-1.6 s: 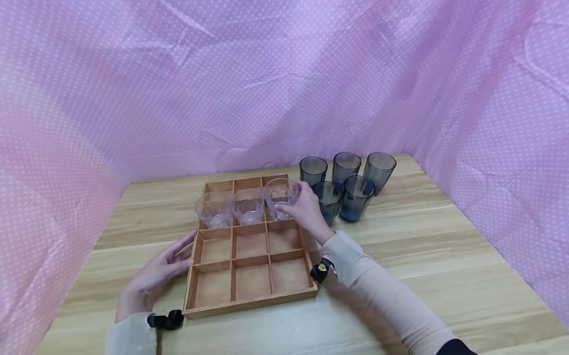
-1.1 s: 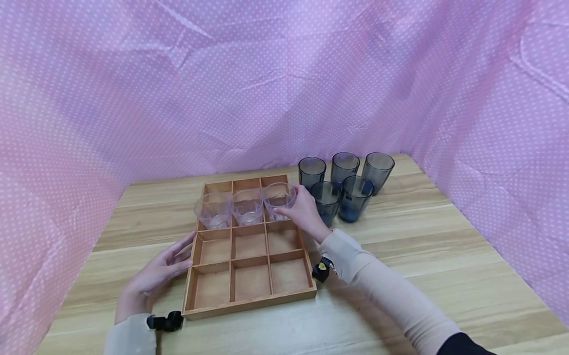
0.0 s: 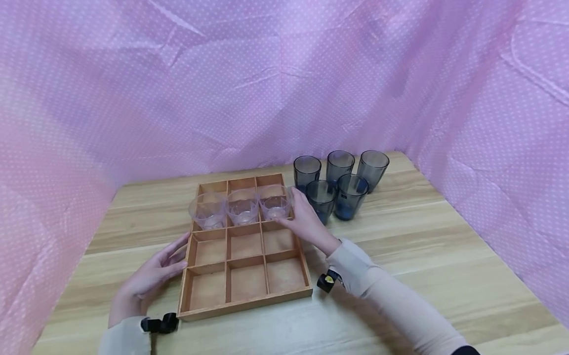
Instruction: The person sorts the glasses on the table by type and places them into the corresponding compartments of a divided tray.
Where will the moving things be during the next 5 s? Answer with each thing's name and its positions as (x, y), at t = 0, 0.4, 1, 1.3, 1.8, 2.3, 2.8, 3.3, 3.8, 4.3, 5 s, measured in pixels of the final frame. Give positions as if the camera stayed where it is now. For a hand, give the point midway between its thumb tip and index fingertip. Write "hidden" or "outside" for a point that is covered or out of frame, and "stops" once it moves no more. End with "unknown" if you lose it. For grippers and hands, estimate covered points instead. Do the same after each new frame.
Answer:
smoky gray glass: (321, 201) (321, 201) (321, 201) (321, 201) (321, 201) (321, 201) (319, 202) (318, 203) (320, 206) (310, 203) (247, 214)
right hand: (280, 203) (281, 212) (302, 213) (318, 207) (329, 203) (327, 201) (323, 197) (319, 198) (322, 201) (313, 197) (247, 205)

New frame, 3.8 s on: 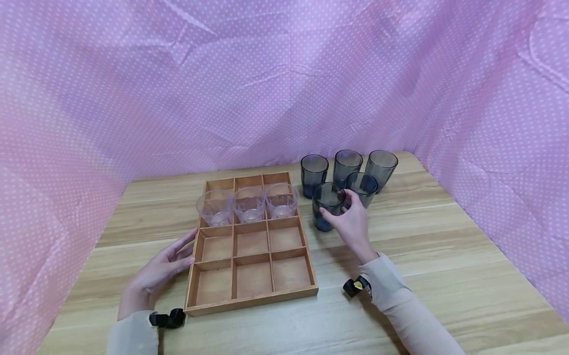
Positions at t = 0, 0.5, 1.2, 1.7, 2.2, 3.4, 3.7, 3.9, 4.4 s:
smoky gray glass: (327, 206) (318, 203) (255, 212) (224, 217) (213, 218) (209, 233) stops
right hand: (329, 201) (320, 196) (254, 203) (222, 207) (209, 213) (204, 230) (205, 232) (206, 232) (214, 232)

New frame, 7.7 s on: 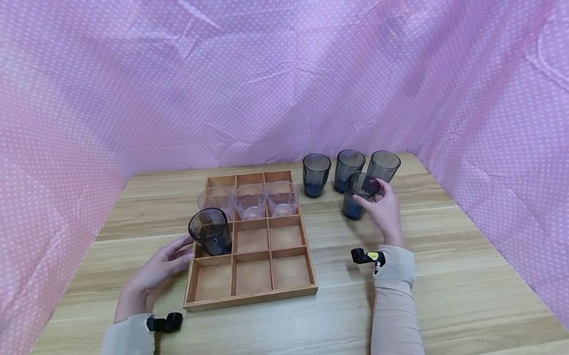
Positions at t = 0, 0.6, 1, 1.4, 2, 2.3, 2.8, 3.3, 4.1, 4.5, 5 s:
smoky gray glass: (359, 196) (348, 198) (332, 201) (316, 203) (313, 200) (299, 205) (274, 210) (260, 214) (254, 219) (251, 223) (251, 228)
right hand: (364, 188) (351, 188) (335, 189) (319, 193) (314, 191) (300, 195) (274, 201) (259, 207) (254, 212) (251, 217) (250, 221)

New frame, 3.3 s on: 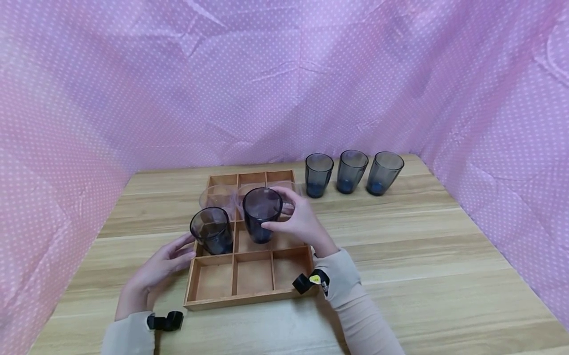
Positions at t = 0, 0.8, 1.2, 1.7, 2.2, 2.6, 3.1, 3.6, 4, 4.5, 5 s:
smoky gray glass: (262, 214) (257, 218) (253, 223) stops
right hand: (262, 207) (256, 212) (253, 217) (252, 221) (250, 221) (271, 201) (306, 165) (323, 151) (323, 160) (319, 164) (321, 172)

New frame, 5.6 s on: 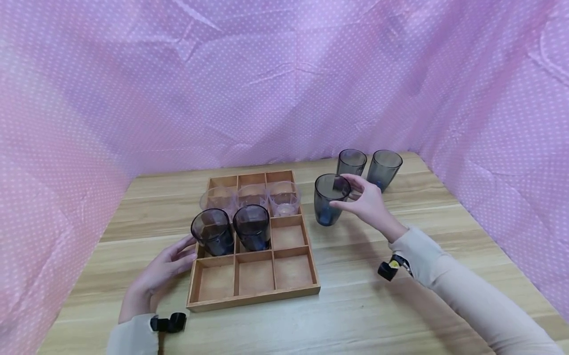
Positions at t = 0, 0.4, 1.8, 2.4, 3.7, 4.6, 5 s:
smoky gray glass: (330, 199) (321, 208) (292, 220) (289, 223) stops
right hand: (334, 189) (324, 199) (295, 213) (290, 217) (352, 163) (354, 160) (350, 162)

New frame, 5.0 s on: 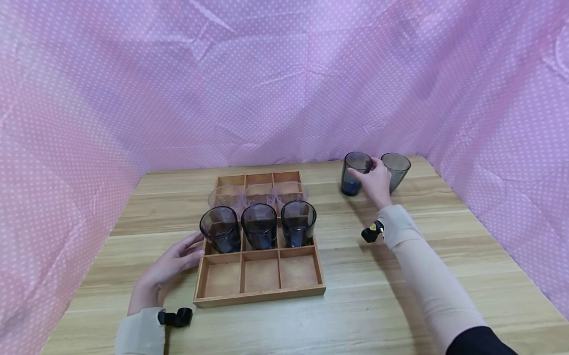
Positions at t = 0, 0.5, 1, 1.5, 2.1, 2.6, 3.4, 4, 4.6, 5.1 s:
smoky gray glass: (355, 174) (358, 179) (356, 195) (353, 219) (316, 236) (258, 252) (216, 262) (215, 267) stops
right hand: (358, 164) (362, 168) (362, 184) (358, 210) (318, 226) (257, 243) (213, 252) (210, 262) (210, 264) (239, 250)

